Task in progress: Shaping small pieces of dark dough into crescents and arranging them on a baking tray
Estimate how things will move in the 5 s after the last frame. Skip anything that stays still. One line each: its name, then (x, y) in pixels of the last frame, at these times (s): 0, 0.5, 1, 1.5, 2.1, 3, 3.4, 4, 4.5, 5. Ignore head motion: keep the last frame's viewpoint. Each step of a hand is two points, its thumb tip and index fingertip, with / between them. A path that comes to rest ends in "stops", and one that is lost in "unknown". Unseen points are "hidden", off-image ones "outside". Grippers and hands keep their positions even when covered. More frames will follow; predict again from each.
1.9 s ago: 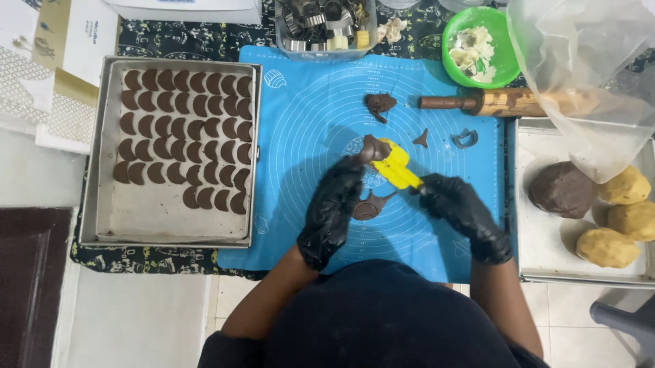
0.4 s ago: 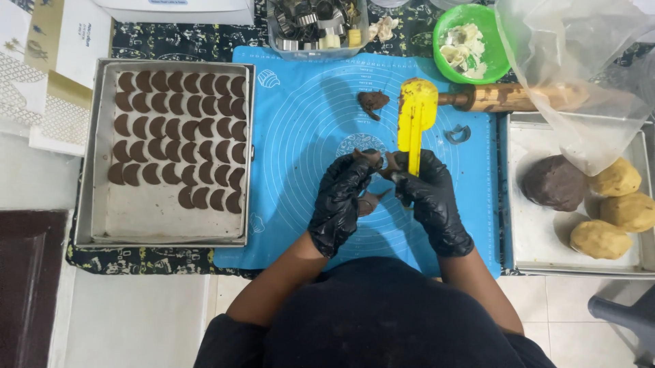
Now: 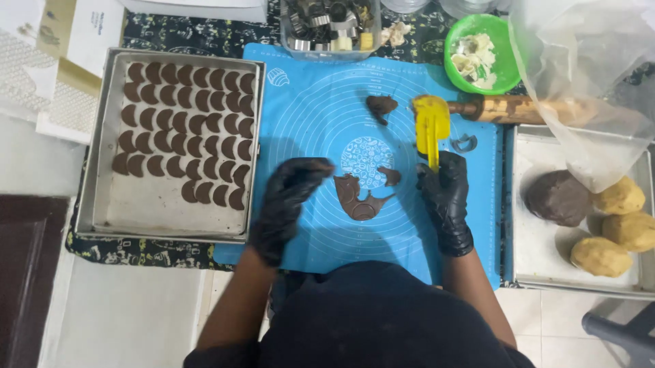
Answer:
yellow spatula: (432, 143) (419, 148) (422, 148) (424, 150) (422, 152) (374, 177) (389, 183) (388, 184) (395, 178) (407, 146)
dark dough crescent: (321, 167) (243, 180) (171, 192) stops
left hand: (322, 186)/(320, 164) (152, 190)/(149, 188) (163, 198)/(164, 195) (165, 186)/(159, 193) (172, 183)/(165, 189) (354, 207)/(325, 159) (346, 199)/(325, 161) (348, 213)/(322, 161) (328, 186)/(306, 152) (336, 194)/(328, 173)
right hand: (423, 169)/(439, 158) (417, 171)/(422, 163) (420, 171)/(428, 162) (418, 171)/(425, 164) (418, 171)/(428, 166) (396, 195)/(400, 177) (408, 198)/(407, 176) (408, 191)/(403, 175) (417, 158)/(409, 167) (427, 161)/(421, 145)

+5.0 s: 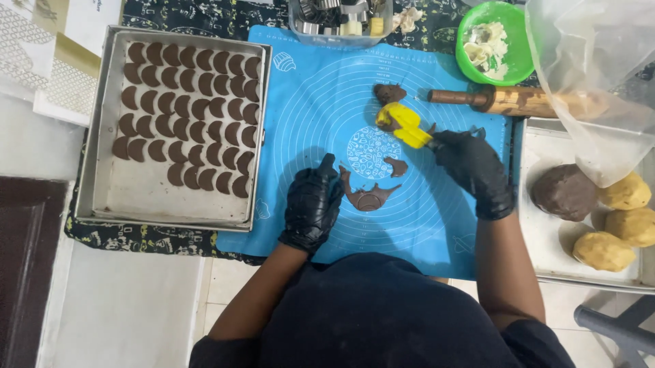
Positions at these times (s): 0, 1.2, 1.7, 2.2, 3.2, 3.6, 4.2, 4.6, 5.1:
yellow spatula: (416, 135) (411, 143) (411, 143) (415, 154) (413, 177) (432, 203) (403, 206) (398, 222) (412, 189)
dark dough crescent: (367, 201) (367, 201) (367, 201) (367, 201) (367, 201) (367, 201) (367, 201) (371, 206) (387, 166)
left hand: (342, 184)/(333, 162) (330, 182)/(316, 151) (354, 196)/(349, 169) (360, 203)/(357, 161) (397, 178)/(398, 132) (372, 165)/(361, 117) (359, 155)/(345, 116) (356, 153)/(344, 116) (341, 198)/(339, 131)
right hand: (434, 151)/(429, 135) (365, 189)/(359, 173) (416, 142)/(410, 111) (422, 179)/(439, 167) (431, 202)/(419, 183) (437, 233)/(442, 214) (411, 238)/(419, 221) (410, 248)/(418, 227) (427, 211)/(422, 198)

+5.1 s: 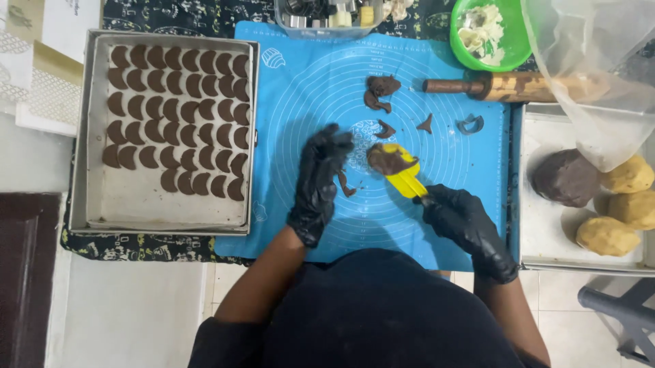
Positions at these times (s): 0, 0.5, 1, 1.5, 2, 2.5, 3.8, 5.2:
yellow spatula: (408, 184) (413, 156) (429, 141) (445, 134) stops
dark dough crescent: (383, 160) (379, 146) (384, 154) (387, 157) (390, 154) (411, 147) (425, 154) (428, 161)
left hand: (336, 196)/(332, 127) (353, 160)/(356, 138) (350, 152)/(362, 135) (395, 164)/(369, 118) (384, 162)/(357, 116) (377, 163)/(379, 122) (379, 171)/(377, 155) (332, 132)/(377, 125)
right hand: (426, 203)/(420, 190) (427, 175)/(431, 177) (415, 159)/(427, 134) (397, 161)/(393, 143) (390, 153)/(396, 138) (409, 151)/(416, 137) (418, 152)/(425, 139) (425, 156)/(421, 164)

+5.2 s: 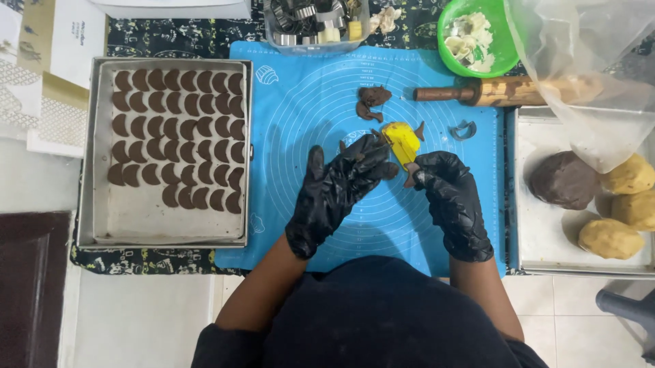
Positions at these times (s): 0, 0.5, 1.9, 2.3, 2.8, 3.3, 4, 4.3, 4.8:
dark dough crescent: (411, 173) (393, 177) (382, 194) (386, 192) (395, 183) (402, 175) (365, 162) (353, 165) (148, 174)
left hand: (322, 146)/(366, 137) (322, 148)/(362, 135) (326, 161)/(358, 141) (309, 146)/(348, 128) (293, 142)/(334, 129) (334, 167)/(334, 137) (367, 199)/(368, 172) (339, 182)/(343, 163) (155, 177)/(150, 177)
right hand: (413, 166)/(411, 174) (399, 166)/(400, 160) (381, 184)/(379, 150) (385, 181)/(381, 157) (390, 188)/(385, 162) (407, 176)/(402, 145) (379, 191)/(386, 150) (373, 198)/(375, 165) (388, 184)/(382, 160)

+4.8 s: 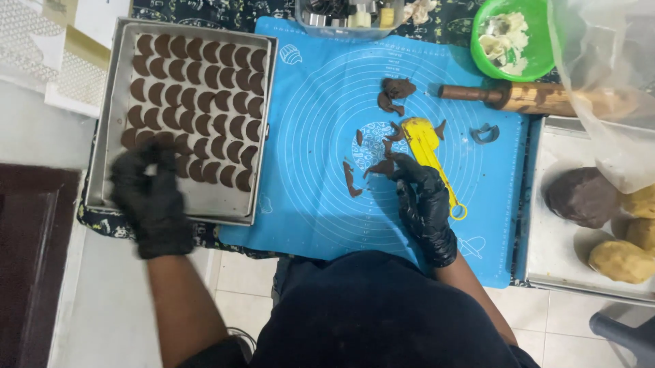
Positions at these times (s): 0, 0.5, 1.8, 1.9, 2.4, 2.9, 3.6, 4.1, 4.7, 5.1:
yellow spatula: (431, 162) (431, 162) (431, 162) (431, 162) (432, 162) (368, 209) (394, 162) (360, 151) (396, 197) (416, 185)
dark dough crescent: (164, 141) (164, 171) (164, 165) stops
left hand: (171, 145)/(165, 144) (168, 170)/(161, 167) (218, 165)/(231, 152) (282, 153)/(297, 144) (314, 86)/(368, 82) (273, 80)/(321, 63) (278, 79)/(325, 64) (285, 85)/(326, 69) (290, 85)/(331, 71) (294, 82)/(332, 71)
right hand: (403, 180)/(400, 155) (394, 182)/(386, 176) (439, 174)/(434, 157) (434, 180)/(425, 163) (435, 179)/(446, 158) (410, 203)/(411, 186) (414, 182)/(402, 159) (378, 169)/(387, 169) (410, 223)/(413, 210) (434, 198)/(425, 189)

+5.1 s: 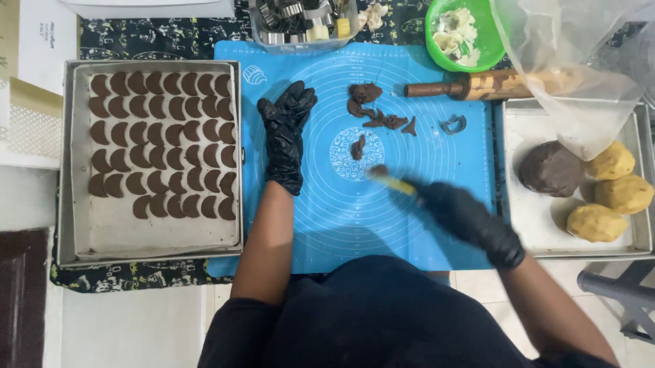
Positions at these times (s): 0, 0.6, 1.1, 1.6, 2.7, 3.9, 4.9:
yellow spatula: (400, 186) (417, 140) (393, 194) (413, 107) (379, 141) (419, 175) (419, 175)
left hand: (263, 103)/(300, 86) (273, 107)/(301, 88) (299, 107)/(307, 86) (283, 101)/(303, 85) (392, 163)/(334, 89) (364, 132)/(312, 86) (338, 111)/(303, 87)
right hand: (420, 195)/(409, 188) (426, 161)/(421, 146) (429, 184)/(422, 165) (421, 126)/(421, 116) (383, 168)/(380, 166) (446, 171)/(448, 158) (347, 95)/(349, 81)

